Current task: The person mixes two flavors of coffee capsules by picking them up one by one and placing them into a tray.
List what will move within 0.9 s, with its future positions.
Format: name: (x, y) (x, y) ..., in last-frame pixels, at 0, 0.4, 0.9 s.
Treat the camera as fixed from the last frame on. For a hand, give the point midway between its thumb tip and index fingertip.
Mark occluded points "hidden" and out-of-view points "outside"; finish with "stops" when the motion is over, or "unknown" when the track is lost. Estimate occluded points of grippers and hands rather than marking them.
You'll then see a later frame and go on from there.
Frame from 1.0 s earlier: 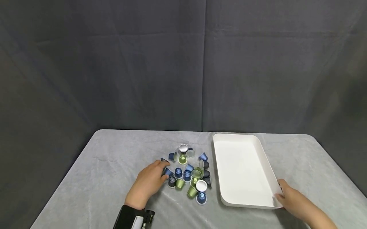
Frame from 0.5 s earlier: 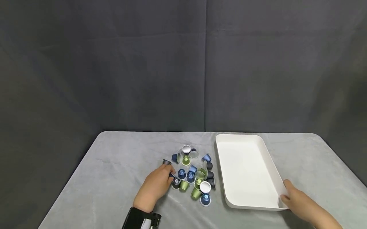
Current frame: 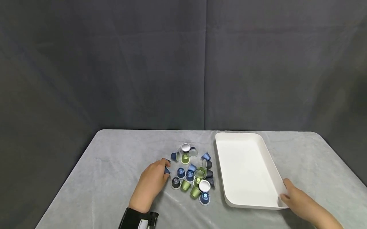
blue coffee capsule: (167, 170) (175, 166) (199, 174)
left hand: (171, 167) (179, 161) (202, 171)

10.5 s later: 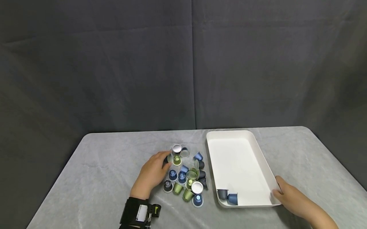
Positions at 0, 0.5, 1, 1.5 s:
blue coffee capsule: (167, 159) (167, 163) (170, 157) (186, 161)
left hand: (172, 155) (172, 159) (175, 153) (189, 158)

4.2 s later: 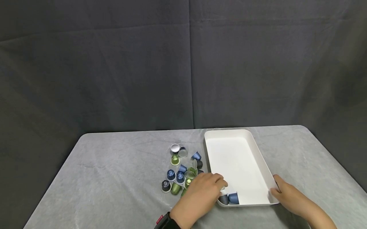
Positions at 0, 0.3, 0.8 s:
left hand: (221, 184) (217, 181) (209, 171)

